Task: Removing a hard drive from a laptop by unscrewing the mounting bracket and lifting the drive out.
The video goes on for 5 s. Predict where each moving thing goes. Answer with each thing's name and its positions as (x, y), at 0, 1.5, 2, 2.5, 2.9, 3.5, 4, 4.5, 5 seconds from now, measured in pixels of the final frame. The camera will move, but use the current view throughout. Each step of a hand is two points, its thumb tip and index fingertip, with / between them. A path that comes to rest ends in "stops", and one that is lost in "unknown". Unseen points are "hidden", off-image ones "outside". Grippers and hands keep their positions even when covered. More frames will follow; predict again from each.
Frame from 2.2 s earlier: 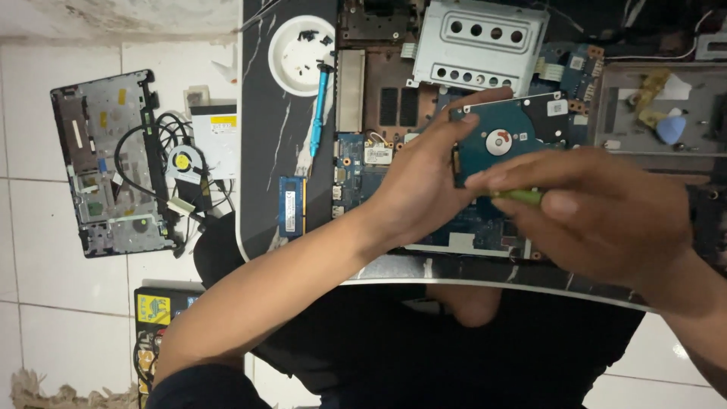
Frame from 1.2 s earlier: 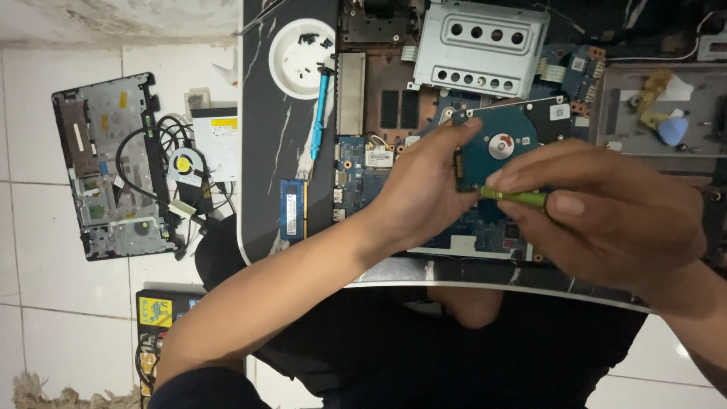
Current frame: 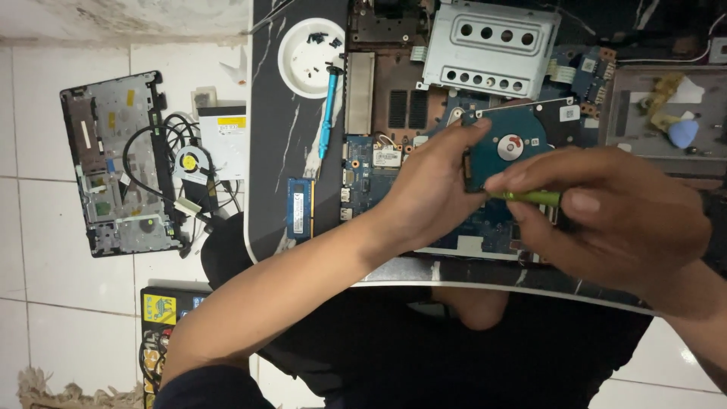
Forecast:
hard drive with teal circuit board: (521, 144) (520, 143) (521, 142) (521, 142) (521, 141) (524, 143) (528, 146) (530, 146) (538, 150)
green screwdriver: (536, 197) (532, 196) (533, 193) (537, 192) (538, 191) (557, 185) (564, 182) (569, 184) (582, 185)
left hand: (482, 124)/(492, 131) (484, 121)/(495, 126) (483, 122)/(495, 129) (483, 122)/(493, 125) (484, 121)/(498, 124) (488, 122)/(511, 127) (494, 126)/(526, 106) (494, 125)/(533, 93) (500, 131)/(536, 100)
right hand: (516, 215)/(568, 198) (516, 217)/(561, 196) (525, 212)/(560, 185) (512, 203)/(545, 186) (530, 208)/(576, 184) (540, 206)/(610, 174) (526, 202)/(621, 162) (547, 206)/(633, 173) (539, 207)/(638, 162)

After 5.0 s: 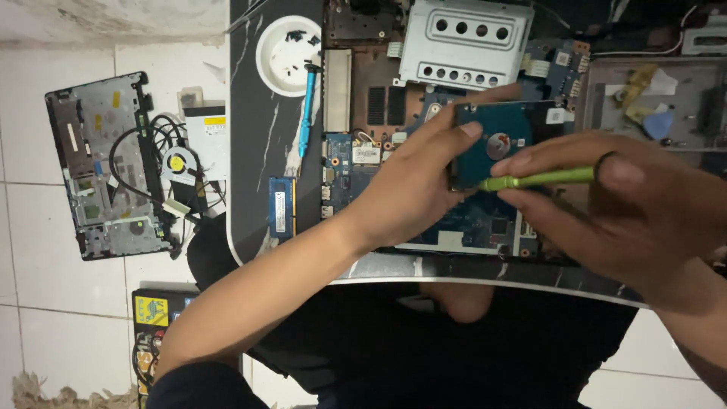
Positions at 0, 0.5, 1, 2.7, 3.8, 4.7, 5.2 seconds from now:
hard drive with teal circuit board: (509, 143) (502, 143) (502, 141) (499, 139) (492, 147) (544, 139) (534, 153)
green screwdriver: (545, 177) (535, 176) (525, 179) (715, 191) (702, 193) (724, 87) (659, 119)
left hand: (470, 125)/(506, 94) (458, 197)/(484, 86) (461, 198)/(479, 104) (462, 190)/(472, 96) (454, 193)/(467, 99) (494, 199)/(517, 102) (495, 205)/(514, 121)
right hand: (511, 200)/(588, 153) (495, 205)/(582, 152) (496, 207)/(569, 156) (712, 190)/outside (650, 211)/(668, 190) (636, 113)/(648, 92) (586, 151)/(609, 115)

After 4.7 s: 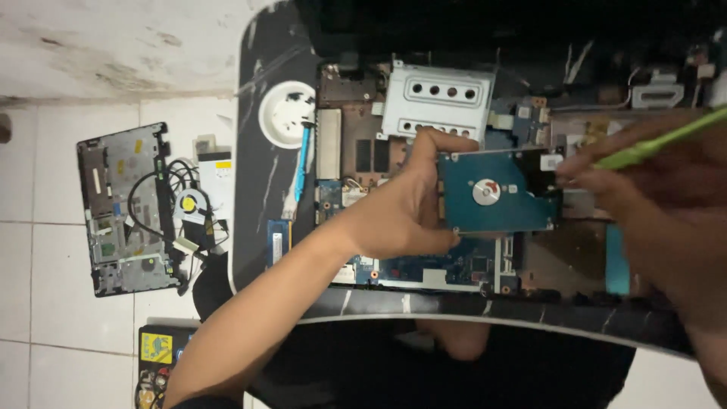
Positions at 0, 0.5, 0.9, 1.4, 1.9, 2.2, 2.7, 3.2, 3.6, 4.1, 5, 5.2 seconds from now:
hard drive with teal circuit board: (500, 191) (494, 202) stops
green screwdriver: (647, 148) (610, 169) (603, 176) (599, 177) (578, 181) (574, 181) (568, 187) (582, 187) (578, 184) (583, 187) (581, 179) (574, 181)
left hand: (461, 243)/(475, 159) (464, 248)/(476, 174) (463, 245)/(474, 171) (466, 245)/(474, 169) stops
right hand: (581, 167)/(588, 150) (551, 196)/(568, 165) (550, 201)/(564, 168) (530, 203)/(551, 176) (528, 203)/(547, 173) (525, 205)/(542, 175) (530, 204)/(530, 180) (527, 200)/(539, 179) (536, 197)/(514, 180) (539, 198)/(560, 173) (547, 195)/(557, 169) (544, 209)/(548, 168)

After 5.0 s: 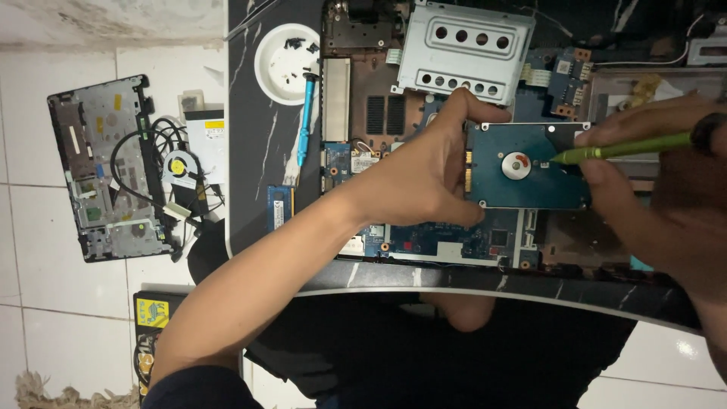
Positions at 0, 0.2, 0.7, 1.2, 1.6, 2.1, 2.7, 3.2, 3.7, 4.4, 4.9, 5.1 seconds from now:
green screwdriver: (635, 145) (628, 147) (629, 151) (634, 146) (635, 147) (631, 139) (625, 146) (622, 145) (627, 138) (623, 147) (627, 140) (624, 135)
right hand: (589, 163)/(607, 132) (585, 179)/(598, 132) (584, 177)/(580, 142) (585, 162)/(602, 124) (580, 168)/(607, 129) (594, 167)/(576, 136) (577, 165)/(606, 125) (568, 177)/(600, 125) (583, 156)/(588, 129) (571, 176)/(597, 131) (580, 155)/(595, 130) (589, 157)/(574, 132)

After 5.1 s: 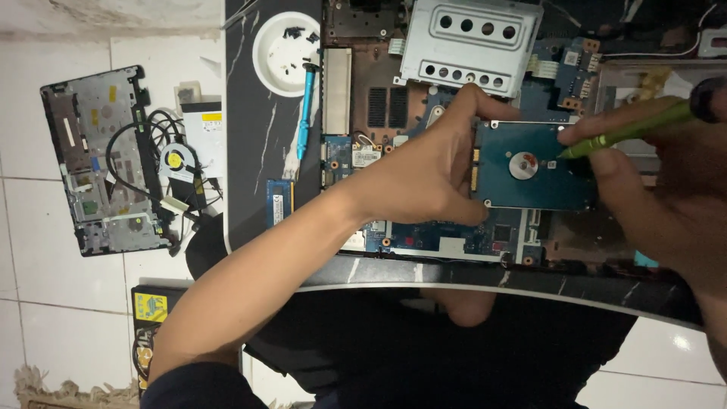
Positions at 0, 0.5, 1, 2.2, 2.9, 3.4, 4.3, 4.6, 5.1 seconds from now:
green screwdriver: (633, 130) (632, 131) (634, 131) (629, 146) (634, 141) (640, 137) (636, 140) (638, 132) (716, 103)
right hand: (595, 152)/(581, 126) (599, 151)/(574, 129) (596, 150)/(575, 133) (588, 180)/(709, 130) (586, 162)/(724, 125) (604, 164)/(726, 115) (606, 167)/(726, 135) (587, 160)/(716, 116) (618, 140)/(633, 113)

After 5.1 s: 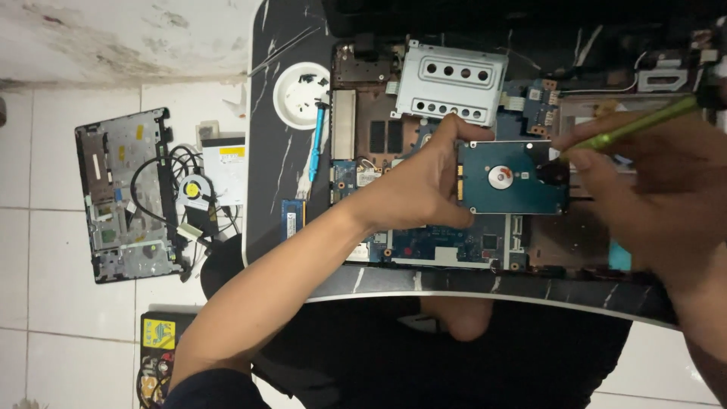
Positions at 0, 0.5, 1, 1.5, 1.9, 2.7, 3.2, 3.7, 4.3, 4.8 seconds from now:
hard drive with teal circuit board: (512, 177) (514, 178) (514, 180) (515, 182) (526, 169) (514, 170) stops
green screwdriver: (638, 124) outside (716, 169) (716, 157) (721, 80) (569, 139) (563, 145) (559, 146) (568, 132) (562, 142)
left hand: (480, 223)/(493, 147) (479, 223)/(494, 148) (479, 224)/(493, 147) (478, 226)/(491, 153) (483, 212)/(501, 131) (481, 211)/(491, 140) stops
right hand: (572, 155)/(579, 133) (665, 186)/(660, 169) (622, 222)/(662, 174) (636, 199)/(659, 164) (650, 120)/outside (519, 148)/(530, 136) (514, 161)/(613, 124) (515, 168)/(607, 132) (524, 155)/(623, 111) (521, 168)/(602, 131)

